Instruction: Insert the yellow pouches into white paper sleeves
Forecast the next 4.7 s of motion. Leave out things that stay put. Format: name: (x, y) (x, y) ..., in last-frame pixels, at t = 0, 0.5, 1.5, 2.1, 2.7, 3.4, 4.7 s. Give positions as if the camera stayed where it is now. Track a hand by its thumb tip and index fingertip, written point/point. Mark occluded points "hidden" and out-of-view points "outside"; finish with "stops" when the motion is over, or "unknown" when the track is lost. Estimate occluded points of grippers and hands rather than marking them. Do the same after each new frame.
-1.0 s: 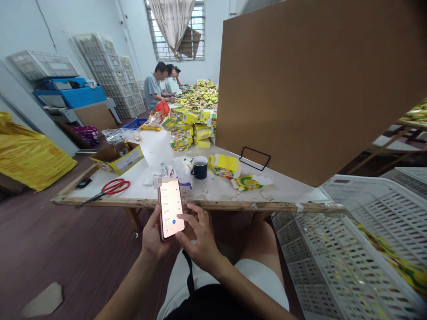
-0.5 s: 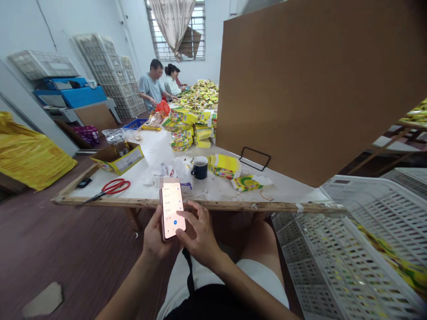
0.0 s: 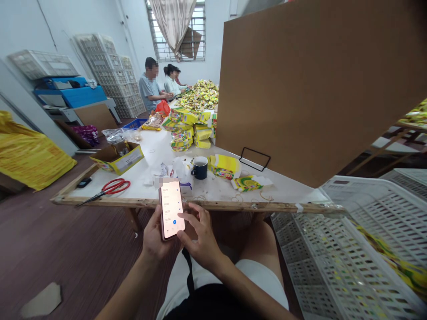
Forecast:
left hand: (164, 207)/(177, 200) (164, 207)/(177, 201) (165, 209)/(177, 203) (167, 209)/(178, 198) (172, 211)/(177, 199) stops
right hand: (181, 233)/(178, 216) (181, 233)/(179, 217) (178, 232)/(176, 212) (181, 222)/(180, 204) (181, 208)/(180, 191) (182, 206)/(182, 189) (186, 212)/(186, 195)

